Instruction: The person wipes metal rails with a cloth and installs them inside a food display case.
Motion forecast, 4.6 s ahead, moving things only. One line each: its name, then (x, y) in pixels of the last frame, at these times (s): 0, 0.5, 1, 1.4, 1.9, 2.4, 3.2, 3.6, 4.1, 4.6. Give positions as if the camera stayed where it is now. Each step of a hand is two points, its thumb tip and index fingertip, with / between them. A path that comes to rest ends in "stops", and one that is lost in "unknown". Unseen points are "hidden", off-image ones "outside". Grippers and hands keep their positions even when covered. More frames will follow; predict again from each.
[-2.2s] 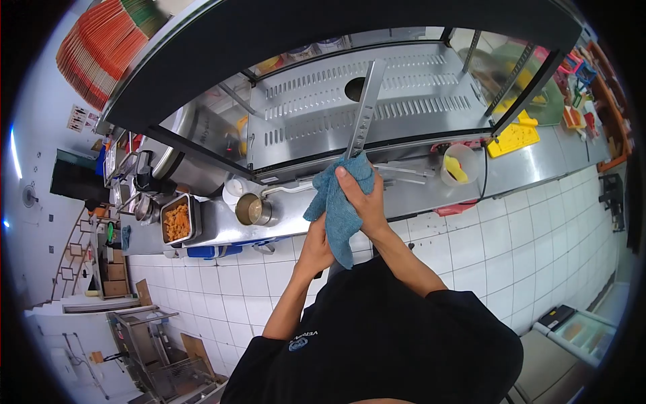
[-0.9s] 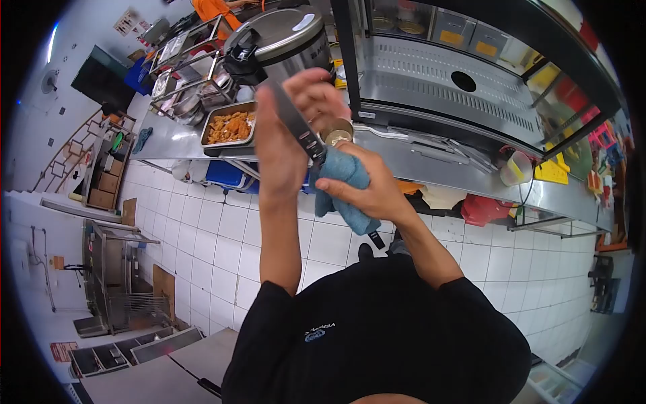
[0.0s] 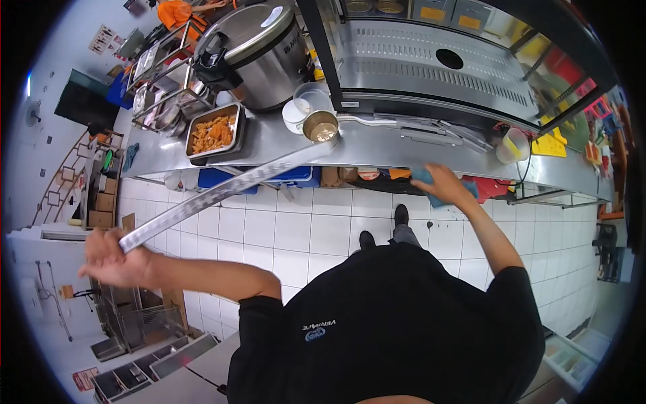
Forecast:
blue cleaning cloth: (444, 188) (411, 149) stops
long slotted metal rail: (240, 183) (360, 113) (387, 47) (359, 15) (349, 25) (341, 30) (332, 39) hidden hidden hidden
left hand: (76, 270)/(100, 265) (202, 207)/(247, 185) (414, 146)/(400, 141) (377, 123)/(370, 125) stops
right hand: (414, 183)/(421, 168) (406, 109)/(386, 112) (379, 39)/(374, 41) (358, 19)/(354, 17) (343, 15)/(339, 10) (336, 20)/(331, 14) (326, 19)/(323, 13) (319, 23)/(319, 14) (318, 23)/(320, 14) (319, 26)/(322, 19)

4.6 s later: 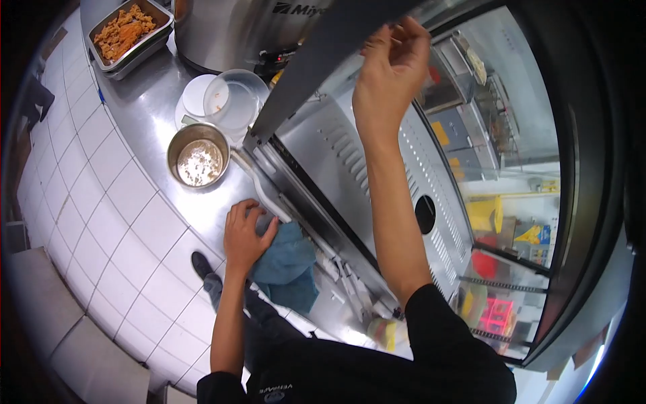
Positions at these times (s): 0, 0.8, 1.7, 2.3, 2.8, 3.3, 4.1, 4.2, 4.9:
blue cleaning cloth: (287, 264) (277, 279) (305, 312) (290, 310) (283, 306) (340, 315) (274, 356) (317, 364) (276, 362)
short metal bracket rail: hidden hidden (317, 275) (303, 304) (311, 322) (322, 348) (332, 397) outside outside
left hand: (274, 221)/(263, 214) (250, 271)/(283, 267) (308, 268)/(310, 264) (267, 322)/(288, 301) (263, 353)/(278, 325) (266, 378)/(279, 353) (368, 403)/(363, 381) outside/(342, 391) unknown
right hand: (377, 24)/(396, 23) (271, 309)/(280, 284) (339, 313)/(360, 298) (326, 328)/(313, 314) (312, 319)/(310, 310) (400, 331)/(395, 316) outside/(346, 378) outside/(398, 389) outside/(327, 403)

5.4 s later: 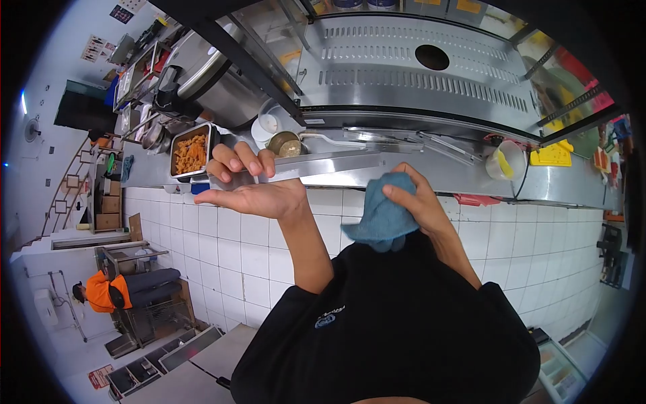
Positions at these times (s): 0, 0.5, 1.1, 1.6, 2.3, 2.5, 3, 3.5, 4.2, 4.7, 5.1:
blue cleaning cloth: (386, 212) (360, 189) (359, 194) (407, 212) (432, 191) (424, 184) (422, 164) (413, 183) (364, 168) (367, 189) (359, 185)
short metal bracket rail: (303, 169) (326, 180) (335, 174) (336, 178) (417, 162) (409, 160) (392, 151) (332, 126) (353, 117) (331, 122) (326, 120)
left hand: (190, 205)/(228, 176) (246, 260)/(293, 209) (251, 223)/(302, 187) (221, 206)/(268, 196) (406, 204)/(403, 175) (403, 188)/(398, 165) (394, 172)/(385, 163) (321, 120)/(355, 120) (336, 132)/(363, 125) (329, 117)/(346, 132) (324, 117)/(341, 129)
right hand: (389, 187)/(386, 184) (349, 191)/(349, 167) (354, 193)/(354, 169) (417, 157)/(410, 152) (429, 147)/(435, 123) (430, 134)/(442, 129) (442, 142)/(448, 137) (446, 143)/(434, 148) (361, 155)/(364, 141) (354, 173)/(359, 170) (354, 169)/(357, 169)

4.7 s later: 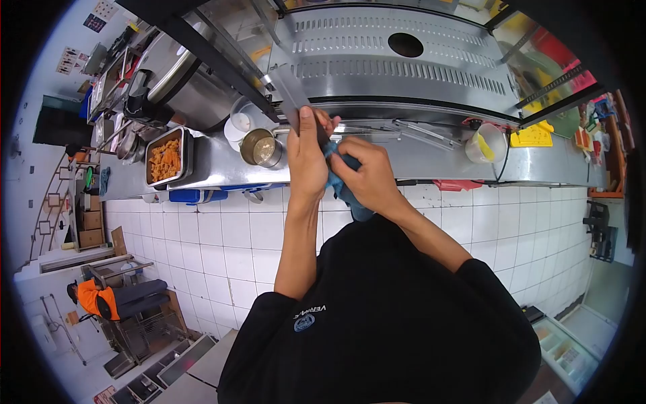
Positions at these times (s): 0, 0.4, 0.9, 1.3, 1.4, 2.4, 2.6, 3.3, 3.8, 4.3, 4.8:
blue cleaning cloth: (346, 180) (338, 175) (338, 186) (338, 185) (340, 189) (351, 167) (352, 160) (359, 185) (343, 189) (380, 145) (377, 151)
short metal bracket rail: (303, 111) (298, 110) (284, 114) (288, 117) (289, 121) (326, 112) (330, 113) (242, 149) (266, 167) (258, 151) (328, 108)
left hand: (300, 106)/(320, 121) (296, 106)/(314, 118) (281, 107)/(301, 117) (287, 114)/(303, 122) (286, 113)/(301, 120) (320, 120)/(322, 131) (326, 125)/(326, 134) (198, 146)/(214, 120) (237, 174)/(262, 147) (216, 154)/(230, 137) (300, 115)/(308, 111)
right hand: (331, 163)/(335, 160) (330, 160)/(334, 160) (324, 166)/(336, 170) (318, 161)/(331, 164) (327, 176)/(336, 177) (335, 130)/(345, 133) (337, 121)/(346, 126) (346, 190)/(355, 188) (335, 160)/(328, 167) (363, 105)/(364, 105) (318, 103)/(326, 109)

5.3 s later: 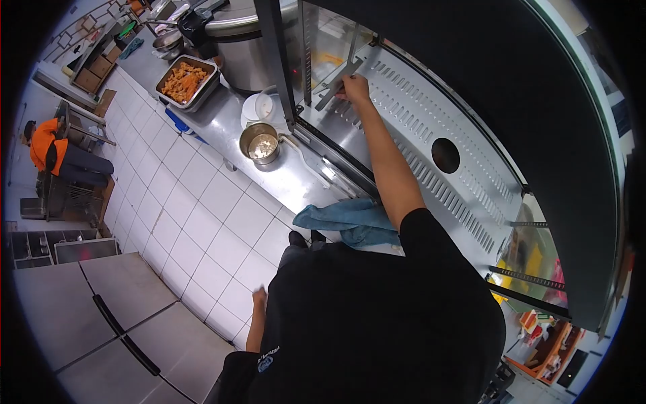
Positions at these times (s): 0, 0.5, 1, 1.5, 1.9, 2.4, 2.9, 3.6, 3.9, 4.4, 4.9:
short metal bracket rail: (339, 84) (329, 80) (344, 84) (333, 81) (360, 118) (404, 221) (419, 211) (506, 242) stops
left hand: (267, 284)/(264, 288) (263, 281)/(263, 282) (269, 293)/(268, 295) (261, 279)/(264, 281) (263, 248)/(265, 246) (391, 223)/(390, 232) (414, 227)/(417, 227) (509, 246)/(506, 242) (510, 253)/(506, 248) stops
right hand: (343, 75)/(339, 81) (335, 70)/(333, 75) (344, 76)/(341, 80) (339, 70)/(344, 72) (359, 113)/(355, 107) (409, 219)/(409, 210) (423, 249)/(417, 242) (438, 330)/(437, 328) (420, 336)/(418, 336) (399, 339)/(395, 339) (401, 341)/(397, 341)

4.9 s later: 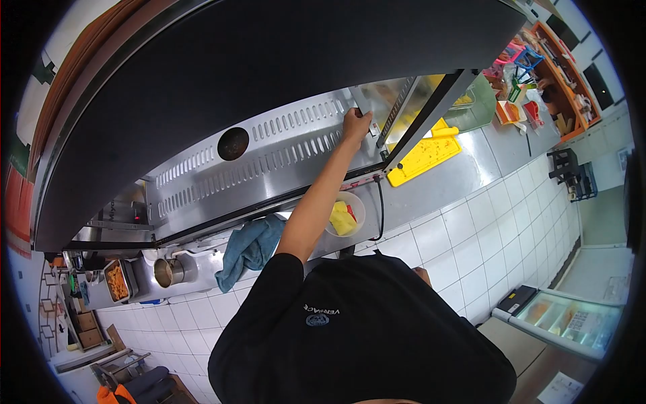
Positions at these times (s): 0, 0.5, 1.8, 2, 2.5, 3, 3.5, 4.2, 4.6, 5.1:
blue cleaning cloth: (248, 248) (248, 248) (253, 246) (270, 236) (282, 253) (329, 274) (288, 257) (247, 230) (198, 201) (186, 211)
short metal bracket rail: hidden hidden hidden hidden (190, 254) (207, 244) (180, 244) (159, 247) (142, 269) (132, 261)
left hand: (370, 112)/(366, 113) (374, 113)/(371, 116) (261, 237)/(257, 239) (233, 269)/(221, 262) (206, 274)/(204, 265) (223, 247)/(222, 244) (190, 247)/(187, 248) (166, 246)/(168, 239) (139, 253)/(147, 232) (133, 261)/(136, 242)
right hand: (408, 272)/(409, 274) (409, 269)/(408, 272) (374, 278)/(376, 282) (315, 270)/(317, 271) (252, 279)/(244, 267) (275, 290)/(282, 280) (229, 272)/(231, 262) (183, 248)/(185, 231) (135, 259)/(131, 247) (147, 264)/(139, 256)

